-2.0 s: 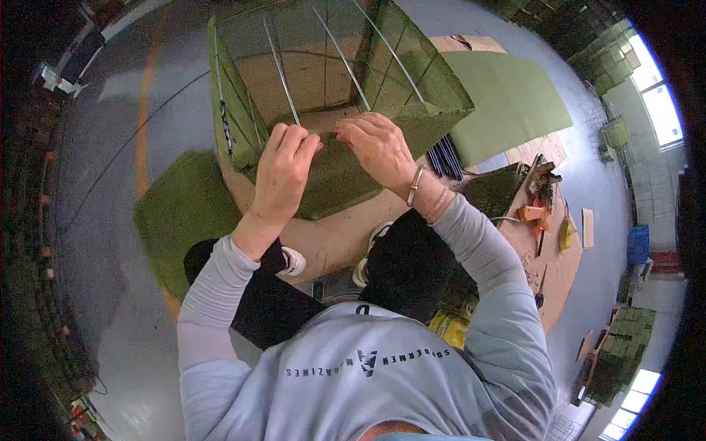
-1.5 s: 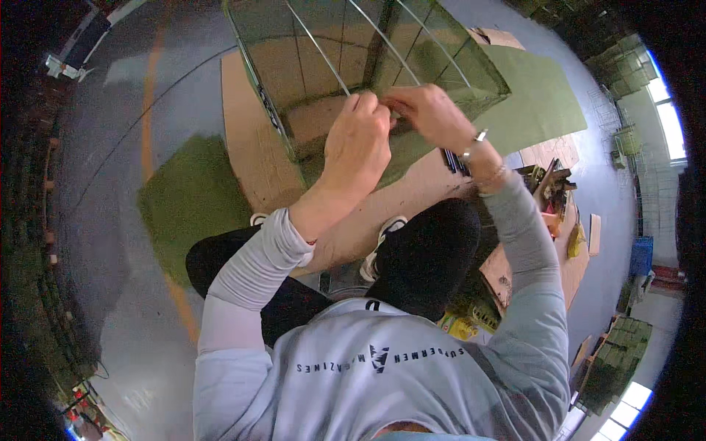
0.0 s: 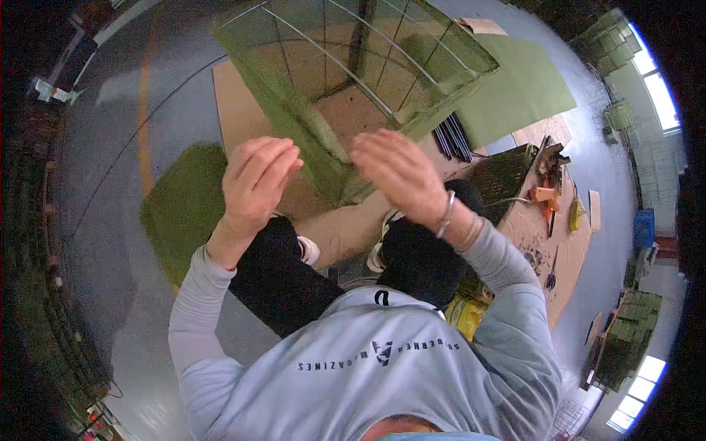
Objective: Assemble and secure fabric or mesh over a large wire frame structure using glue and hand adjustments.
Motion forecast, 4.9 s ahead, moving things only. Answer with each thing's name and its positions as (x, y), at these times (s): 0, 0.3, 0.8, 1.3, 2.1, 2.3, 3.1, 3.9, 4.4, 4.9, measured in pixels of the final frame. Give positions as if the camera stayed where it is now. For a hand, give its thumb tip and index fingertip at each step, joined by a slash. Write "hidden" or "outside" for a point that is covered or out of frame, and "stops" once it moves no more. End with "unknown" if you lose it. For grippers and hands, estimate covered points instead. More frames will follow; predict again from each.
left hand: (300, 162)/(299, 140) (319, 164)/(328, 146) (296, 156)/(312, 91) (305, 163)/(312, 125) (295, 146)/(301, 110) (290, 149)/(311, 102) (333, 156)/(333, 121) (331, 37)/(359, 74) (339, 130)/(334, 116) (343, 143)/(341, 111)
right hand: (366, 176)/(359, 153) (344, 179)/(350, 165) (320, 179)/(336, 128) (331, 163)/(335, 156) (308, 136)/(314, 134) (317, 126)/(328, 113) (345, 144)/(344, 132) (324, 112)/(329, 110) (337, 136)/(343, 128) (350, 166)/(357, 151)

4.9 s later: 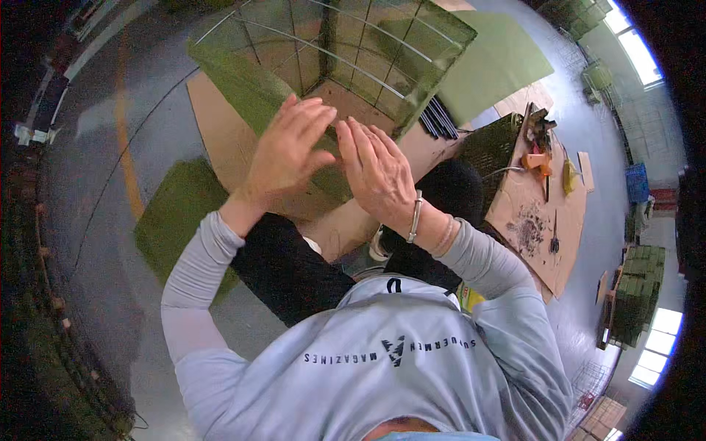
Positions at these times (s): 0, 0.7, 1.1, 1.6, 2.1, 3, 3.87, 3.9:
wire frame cage covered in green mesh: (331, 75) (345, 78) (341, 82) (342, 70) (339, 77) (344, 66) (328, 77) (328, 78)
left hand: (334, 132)/(327, 101) (356, 92)/(346, 97) (376, 181)/(356, 138) (344, 188)/(339, 137) (332, 172)/(349, 129) (390, 176)/(351, 159) (358, 172)/(315, 168) (360, 170)/(315, 171)
right hand: (344, 155)/(349, 139) (317, 154)/(324, 130) (372, 182)/(378, 157) (383, 175)/(377, 130) (360, 184)/(368, 144) (380, 153)/(381, 139) (376, 137)/(373, 117) (374, 136)/(372, 117)

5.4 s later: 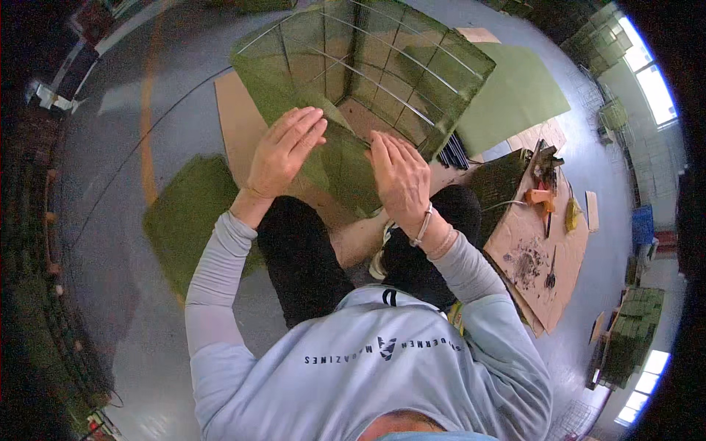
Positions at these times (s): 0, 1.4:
wire frame cage covered in green mesh: (360, 97) (383, 104)
left hand: (319, 143)/(327, 123) (376, 91)/(378, 94)
right hand: (375, 155)/(376, 136) (391, 127)/(396, 118)

